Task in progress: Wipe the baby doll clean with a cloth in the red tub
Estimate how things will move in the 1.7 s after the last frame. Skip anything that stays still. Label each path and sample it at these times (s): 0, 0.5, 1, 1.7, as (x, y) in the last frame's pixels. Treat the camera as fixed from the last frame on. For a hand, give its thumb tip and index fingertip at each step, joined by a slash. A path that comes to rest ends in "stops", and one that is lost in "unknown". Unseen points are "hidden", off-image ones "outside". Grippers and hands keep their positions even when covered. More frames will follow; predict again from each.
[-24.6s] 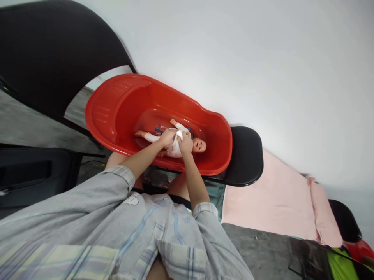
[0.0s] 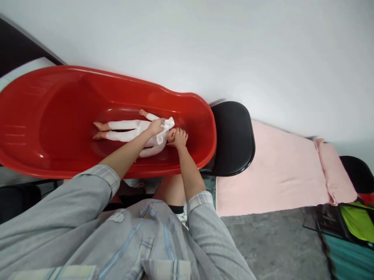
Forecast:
small white cloth: (165, 128) (163, 138) (165, 136) (167, 133)
left hand: (164, 129)/(167, 123) (162, 139)/(167, 137) unknown

